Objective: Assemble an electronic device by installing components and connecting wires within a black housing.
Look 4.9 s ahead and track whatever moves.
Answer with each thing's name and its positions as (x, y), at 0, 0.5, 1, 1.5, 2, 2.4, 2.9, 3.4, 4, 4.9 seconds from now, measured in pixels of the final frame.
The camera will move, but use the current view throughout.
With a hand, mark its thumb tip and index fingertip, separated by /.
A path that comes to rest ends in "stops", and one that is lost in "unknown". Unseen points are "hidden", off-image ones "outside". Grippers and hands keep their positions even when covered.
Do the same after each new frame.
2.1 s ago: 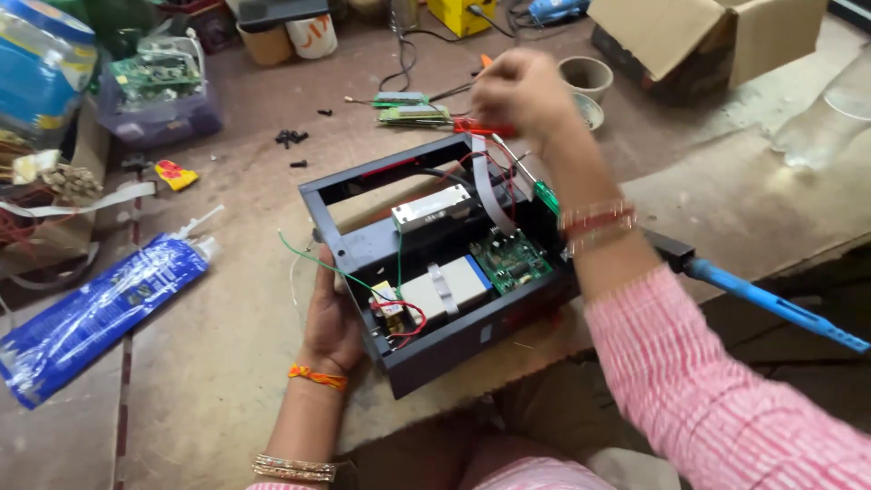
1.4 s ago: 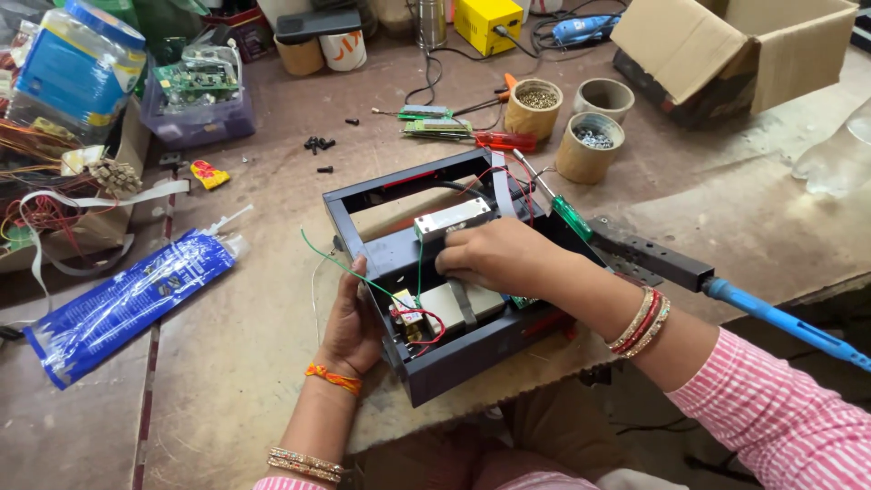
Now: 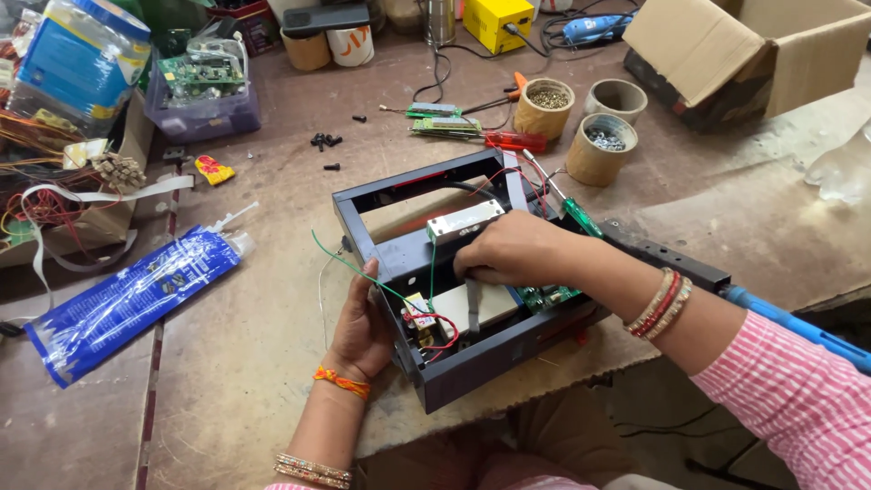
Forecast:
black electronic device housing: (470, 276) (471, 272) (471, 271) (472, 270) (472, 270) (472, 270) (471, 267) (468, 264) stops
right hand: (479, 283)/(465, 277) (483, 280)/(467, 277) (483, 276)/(470, 269) (480, 279)/(469, 268) (486, 269)/(481, 265) (478, 276)/(463, 272) (482, 266)/(470, 261) (565, 77)/(561, 72) (530, 83)/(541, 71) (476, 250)/(463, 245)

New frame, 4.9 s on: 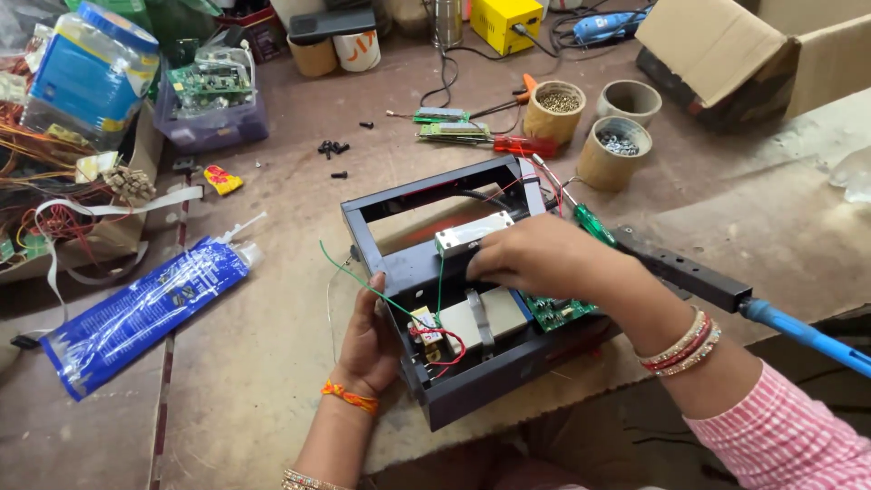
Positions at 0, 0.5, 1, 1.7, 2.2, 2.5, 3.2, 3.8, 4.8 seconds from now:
right hand: (492, 277)/(477, 272) (490, 297)/(474, 292) (489, 298)/(471, 291) (492, 291)/(486, 287) (499, 296)/(490, 290) (496, 295)/(487, 285) (493, 304)/(489, 290) (491, 307)/(490, 291) (490, 308)/(500, 295)

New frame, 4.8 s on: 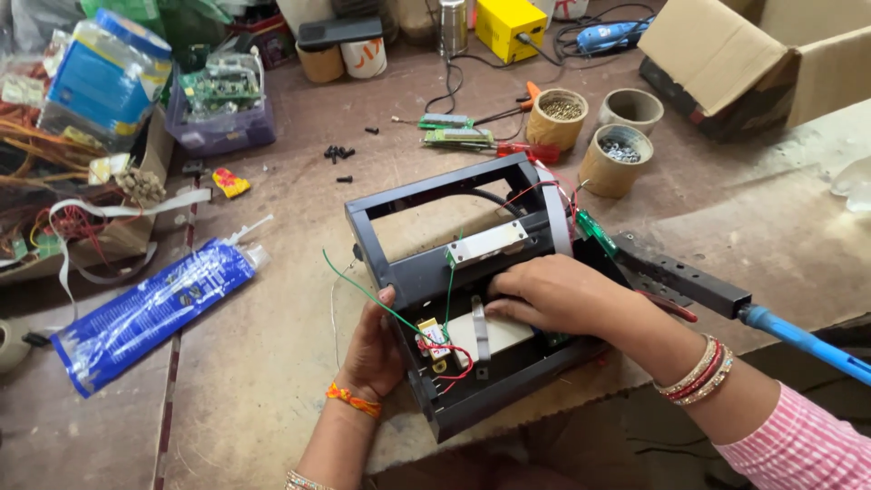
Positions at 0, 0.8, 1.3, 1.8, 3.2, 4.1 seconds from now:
black electronic device housing: (486, 287) (484, 285) (483, 285) (472, 286) (455, 290) (437, 289)
left hand: (390, 290)/(425, 281) (387, 289)/(422, 279) (386, 288)/(423, 281) (363, 274)/(392, 273) (460, 396)/(461, 370) (449, 389)/(458, 363)
right hand: (494, 314)/(505, 301) (491, 314)/(504, 302) (490, 311)/(498, 296) (487, 320)/(468, 308) (581, 71)/(574, 68) (626, 86)/(632, 80)

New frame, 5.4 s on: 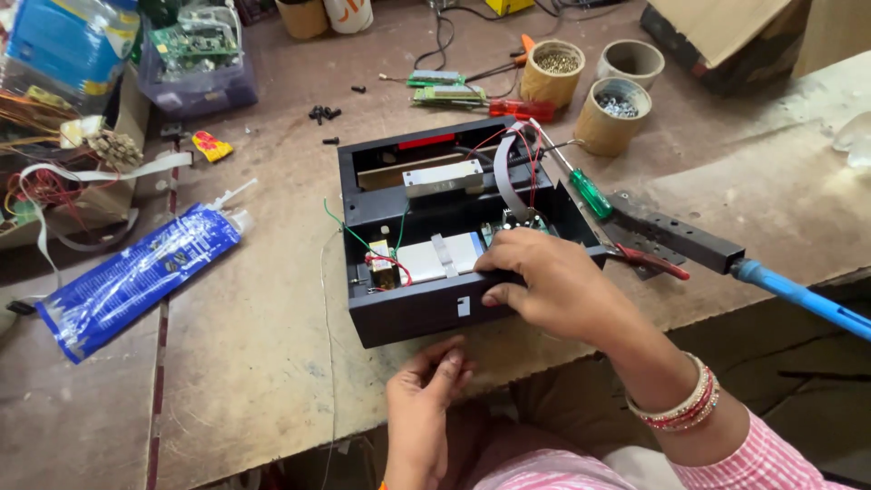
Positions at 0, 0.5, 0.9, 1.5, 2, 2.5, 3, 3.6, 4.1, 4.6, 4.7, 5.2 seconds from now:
black electronic device housing: (463, 234) (475, 232) (475, 234) (472, 233) (470, 234) (453, 236) (431, 233) (426, 241) (455, 224) (447, 226) (448, 226) (438, 232)
left hand: (459, 357)/(462, 342) (451, 315)/(445, 295) (445, 315)/(438, 293) (436, 317)/(434, 293) (434, 321)/(426, 296) (424, 329)/(428, 318) (408, 314)/(426, 303) (408, 332)/(409, 309) (427, 333)/(420, 306) (427, 344)/(431, 318) stops
right hand: (489, 303)/(484, 271) (497, 304)/(492, 268) (500, 306)/(492, 271) (477, 279)/(446, 274) (468, 288)/(446, 277) (463, 290)/(444, 288) (570, 75)/(571, 65) (575, 90)/(585, 81) (465, 242)/(454, 236) (465, 278)/(446, 283) (463, 277)/(444, 284) (454, 264)/(431, 263)

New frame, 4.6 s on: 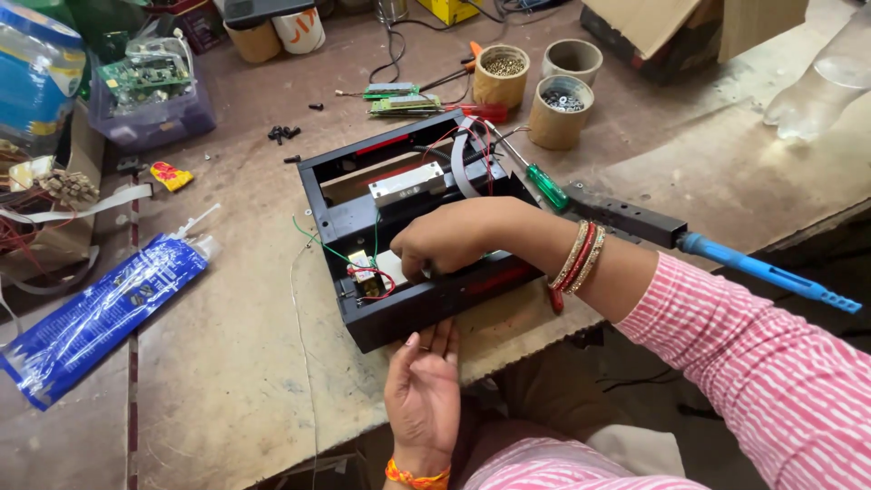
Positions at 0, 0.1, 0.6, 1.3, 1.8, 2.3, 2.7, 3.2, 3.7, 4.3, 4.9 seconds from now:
black electronic device housing: (425, 231) (427, 232) (421, 233) (427, 229) (432, 222) (420, 222) (429, 227) (436, 232) (432, 231) (430, 249) (436, 243)
left hand: (411, 341)/(412, 316) (414, 344)/(416, 315) (413, 346)/(411, 312) (404, 327)/(398, 315) (413, 325)/(415, 312) (396, 329)/(406, 313) (402, 338)/(410, 323) (407, 335)/(413, 322) (394, 344)/(407, 312) (394, 355)/(409, 326) (400, 352)/(415, 322)
right hand: (441, 276)/(424, 282) (439, 275)/(422, 283) (429, 263)/(408, 264) (509, 60)/(515, 48) (516, 69)/(520, 62) (516, 67)/(524, 48) (500, 68)/(512, 56) (501, 50)/(508, 43) (435, 263)/(418, 263) (450, 288)/(438, 292) (457, 284)/(447, 288)

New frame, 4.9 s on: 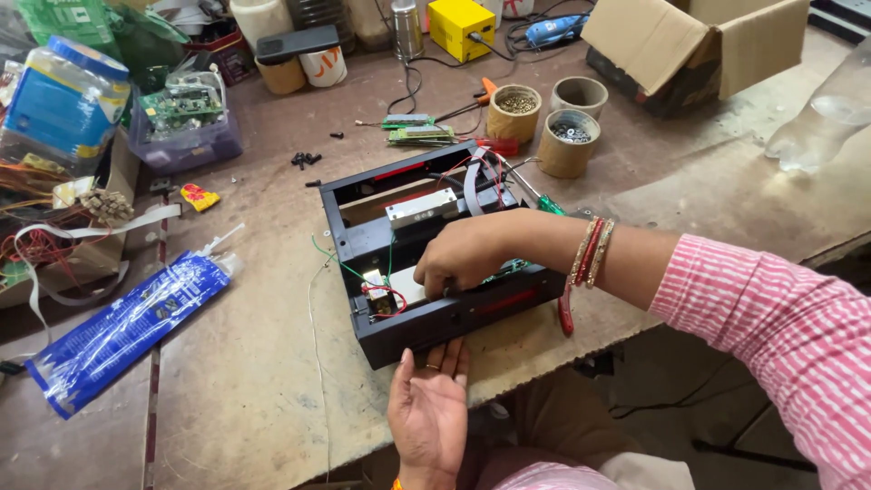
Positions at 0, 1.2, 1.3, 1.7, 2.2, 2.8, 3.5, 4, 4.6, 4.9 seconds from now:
right hand: (460, 291)/(451, 295) (450, 297)/(429, 302) (451, 297)/(435, 299) (462, 294)/(457, 288) stops

